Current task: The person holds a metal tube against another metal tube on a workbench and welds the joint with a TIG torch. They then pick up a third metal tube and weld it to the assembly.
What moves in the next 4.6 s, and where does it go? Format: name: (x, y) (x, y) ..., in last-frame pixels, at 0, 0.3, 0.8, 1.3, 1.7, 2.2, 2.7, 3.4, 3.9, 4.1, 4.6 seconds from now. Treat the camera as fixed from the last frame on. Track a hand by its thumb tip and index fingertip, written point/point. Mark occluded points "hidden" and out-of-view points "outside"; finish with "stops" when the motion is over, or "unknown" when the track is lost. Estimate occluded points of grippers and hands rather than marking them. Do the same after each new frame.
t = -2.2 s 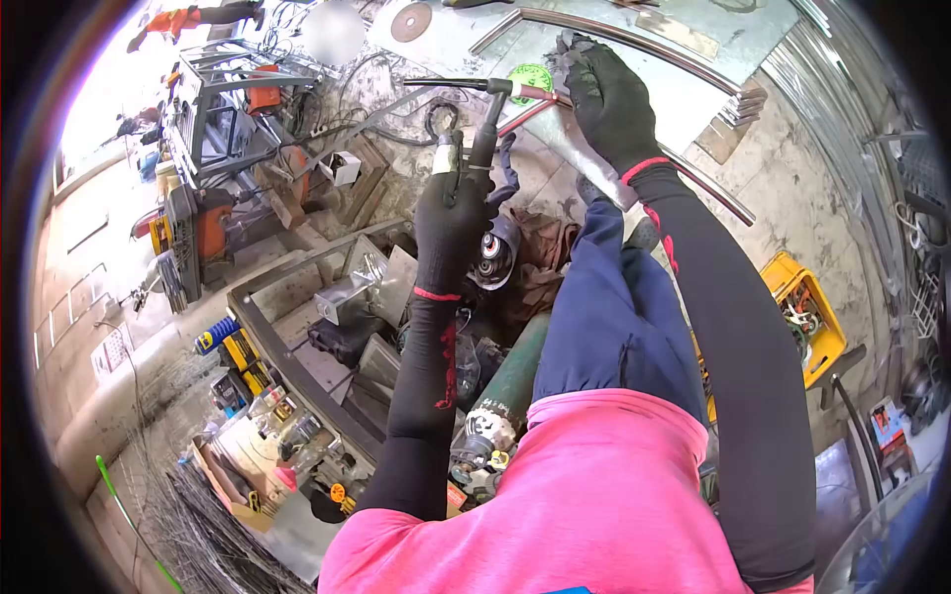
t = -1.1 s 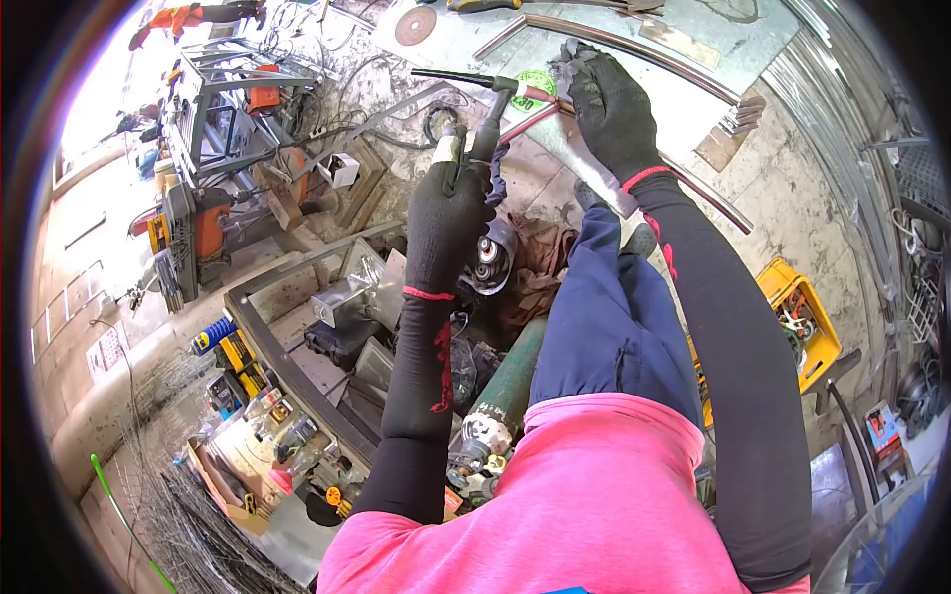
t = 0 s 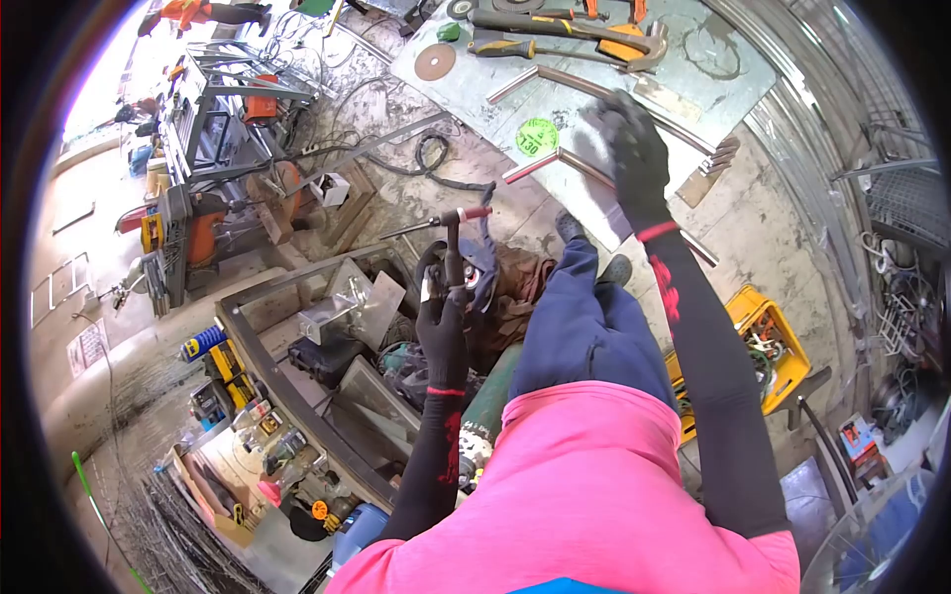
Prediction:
TIG welding torch: (453, 255) (444, 254) (479, 189) (476, 161) (475, 150) (479, 146) (478, 143) stops
angled steel tube: (609, 183) (609, 183) (615, 178) (574, 142) (584, 145) (585, 147) (588, 147) (590, 149) (586, 146) (586, 145) (575, 141)
left hand: (453, 289)/(455, 285) (443, 294)/(446, 283) (460, 226)/(467, 222) (456, 191)/(463, 195) (452, 171)/(460, 160) (452, 171)/(461, 160) (456, 162)/(460, 146) (454, 162)/(462, 163) (453, 164)/(460, 159) (455, 162)/(460, 151) (450, 165)/(456, 178)
right hand: (612, 128)/(612, 107) (729, 245)/(736, 232) (703, 232)/(711, 200) (668, 150)/(669, 148) (664, 166)/(674, 158) (663, 174)/(672, 168) (662, 178)/(673, 167) (659, 178)/(673, 167) (662, 176)/(670, 166) (663, 175)/(670, 165) (653, 175)/(663, 168)

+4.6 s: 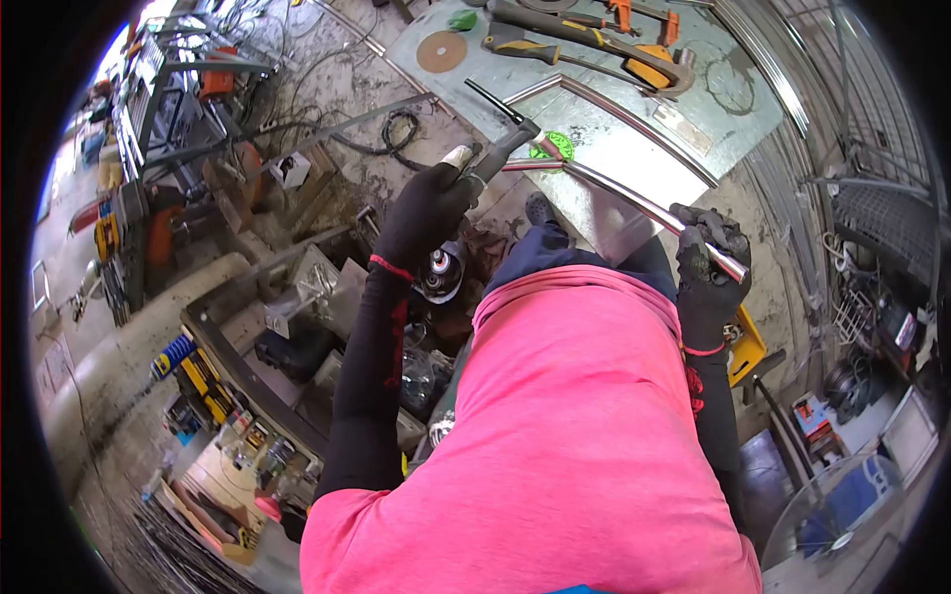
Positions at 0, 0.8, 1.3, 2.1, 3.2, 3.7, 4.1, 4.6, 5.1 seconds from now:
TIG welding torch: (493, 160) (497, 161) (496, 160) (501, 163) (500, 164) (500, 163) (500, 162) (486, 160) (479, 186)
angled steel tube: (626, 193) (631, 191) (635, 193) (635, 195) (637, 191) (640, 179) (637, 174) (640, 174) (653, 203)
left hand: (471, 183)/(473, 195) (478, 189)/(473, 188) (472, 194)/(469, 166) (489, 184)/(483, 166) (488, 193)/(475, 164) (484, 194)/(473, 173) (483, 195)/(476, 174) (474, 196)/(466, 174) (461, 227)/(464, 210)
right hand: (684, 230)/(694, 226) (685, 231)/(694, 219) (683, 232)/(695, 224) (685, 231)/(697, 222) (689, 224)/(702, 218) (691, 196)/(703, 189) (691, 187)/(701, 178) (698, 188)/(707, 177) (723, 225)/(726, 218)

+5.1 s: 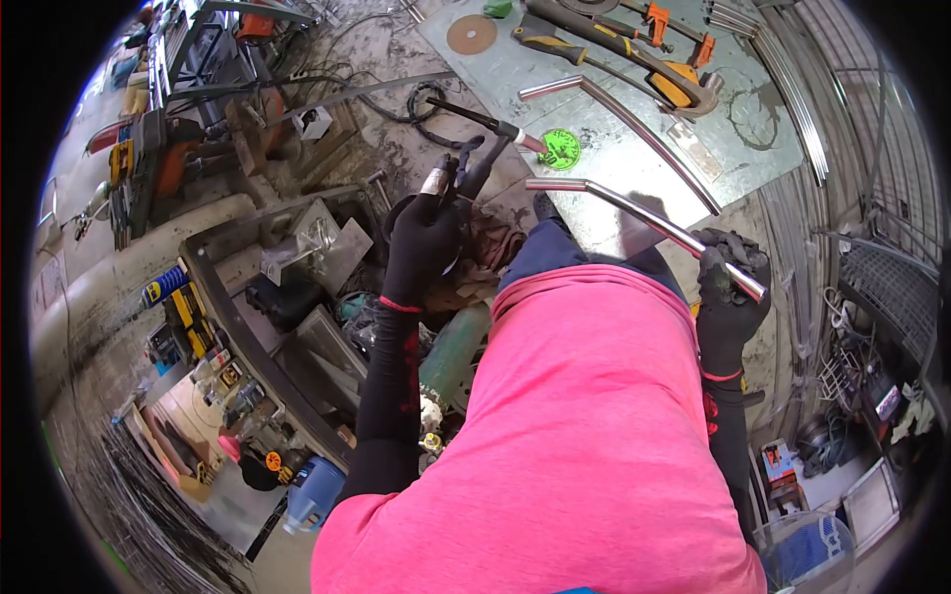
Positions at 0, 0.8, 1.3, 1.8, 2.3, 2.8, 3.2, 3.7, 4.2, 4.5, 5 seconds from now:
TIG welding torch: (480, 169) (494, 178) (519, 187) stops
angled steel tube: (643, 215) (644, 215) (644, 216) (647, 211) (651, 209) (653, 208) (656, 204) (655, 198) (655, 192) stops
left hand: (455, 206)/(461, 190) (476, 209)/(477, 204) (495, 215)/(499, 214) (500, 209)/(497, 199) (501, 208)/(498, 194) (506, 209)/(501, 209) (498, 208)/(495, 194) (503, 202)/(502, 192) (501, 209)/(492, 189) (502, 206)/(495, 180) (505, 201)/(498, 183)
right hand: (709, 251)/(715, 245) (701, 251)/(712, 249) (701, 251)/(715, 246) (704, 237)/(720, 226) (706, 230)/(719, 221) (703, 226)/(718, 220) (710, 211)/(720, 203) (714, 199)/(725, 195) (711, 184)/(725, 178) stops

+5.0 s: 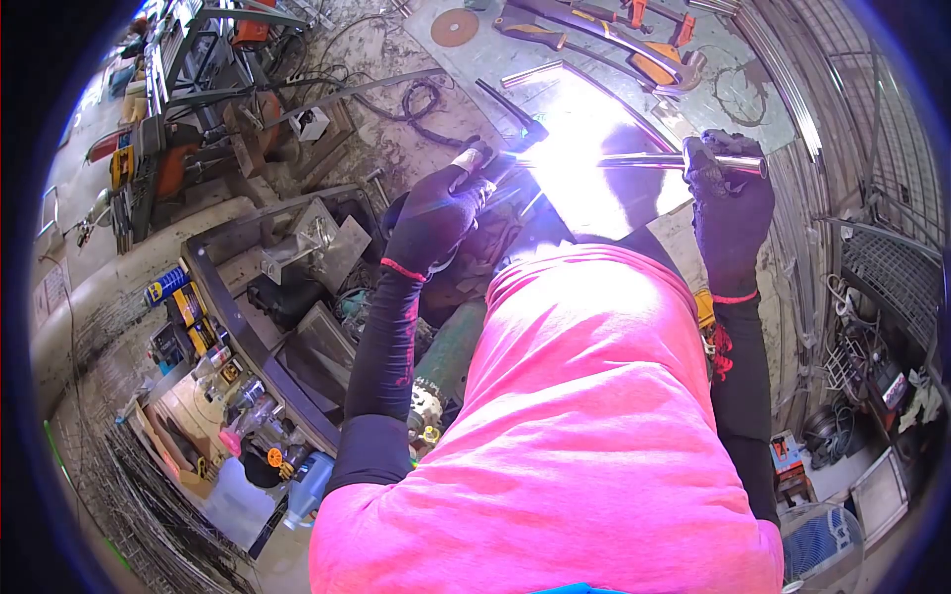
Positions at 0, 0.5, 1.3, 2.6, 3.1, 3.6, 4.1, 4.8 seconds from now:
angled steel tube: (633, 160) (633, 153) (632, 146) (634, 135) (631, 130) stops
right hand: (693, 145)/(706, 140) (691, 132)/(703, 127) (687, 118)/(699, 117) (689, 87)/(695, 95) (688, 74)/(695, 88) (689, 72)/(697, 83) stops

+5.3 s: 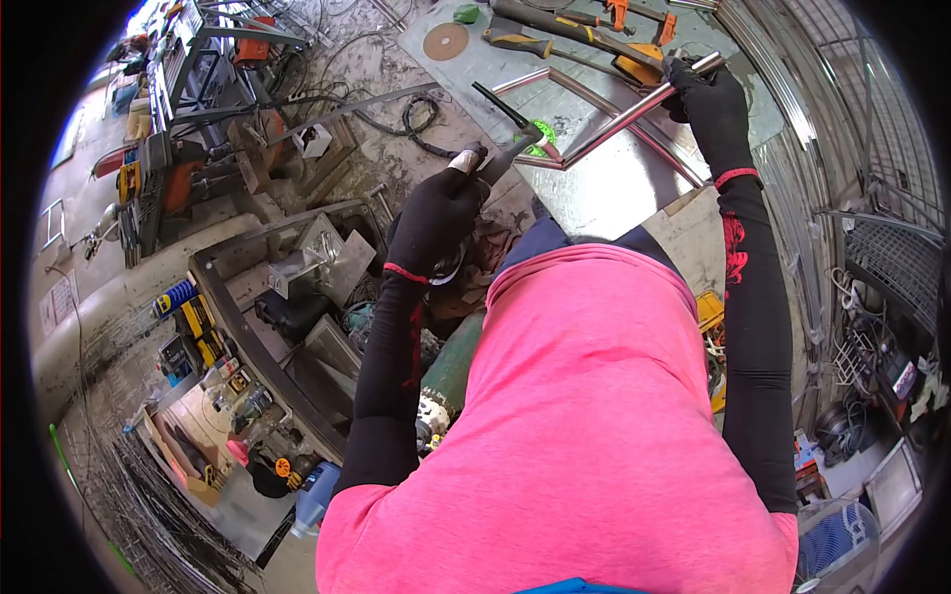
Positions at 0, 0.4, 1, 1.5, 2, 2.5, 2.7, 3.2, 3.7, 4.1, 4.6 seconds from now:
left hand: (476, 184)/(479, 158) (480, 186)/(476, 159) (479, 181)/(479, 169) (476, 179)/(480, 183) (479, 184)/(478, 167) stops

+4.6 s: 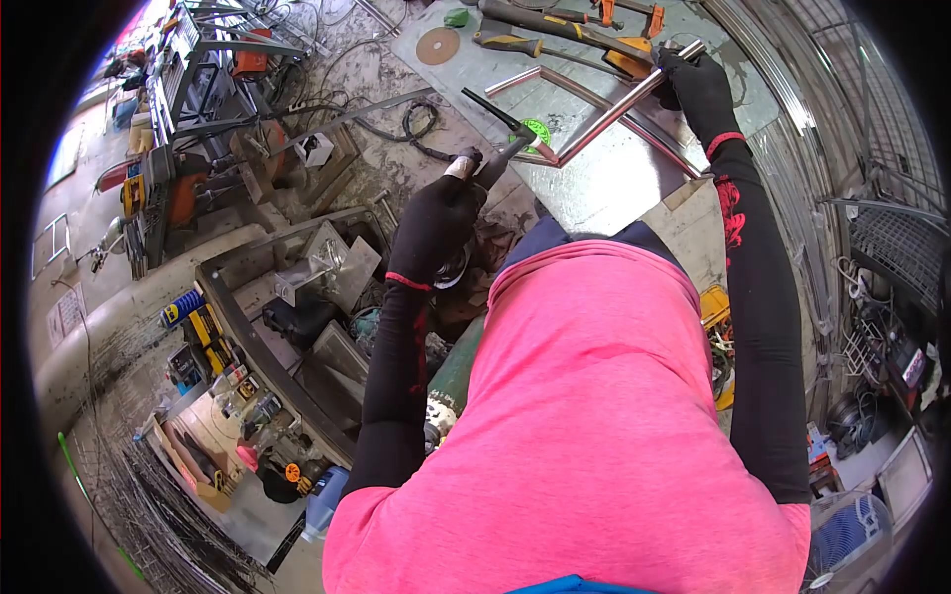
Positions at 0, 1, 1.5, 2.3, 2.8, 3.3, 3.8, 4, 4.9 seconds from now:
TIG welding torch: (496, 165) (498, 169) (498, 169) (499, 169) (499, 172) (500, 175) (504, 180) (487, 177) (420, 193)
angled steel tube: (612, 116) (610, 116) (611, 116) (612, 116) (610, 117) (611, 116) (610, 115) (612, 116) (622, 181)
left hand: (479, 192)/(473, 168) (482, 190)/(473, 163) (476, 197)/(475, 171) (483, 197)/(474, 162) (483, 201)/(473, 196) (484, 205)/(477, 191) (492, 209)/(485, 197) (484, 209)/(454, 170) (424, 224)/(428, 219)
right hand: (655, 50)/(662, 66) (654, 50)/(661, 67) (654, 52)/(661, 67) (655, 52)/(661, 67) (655, 52)/(661, 68) (655, 53)/(661, 67) (656, 51)/(659, 70) (659, 50)/(664, 68) (734, 213)/(712, 210)

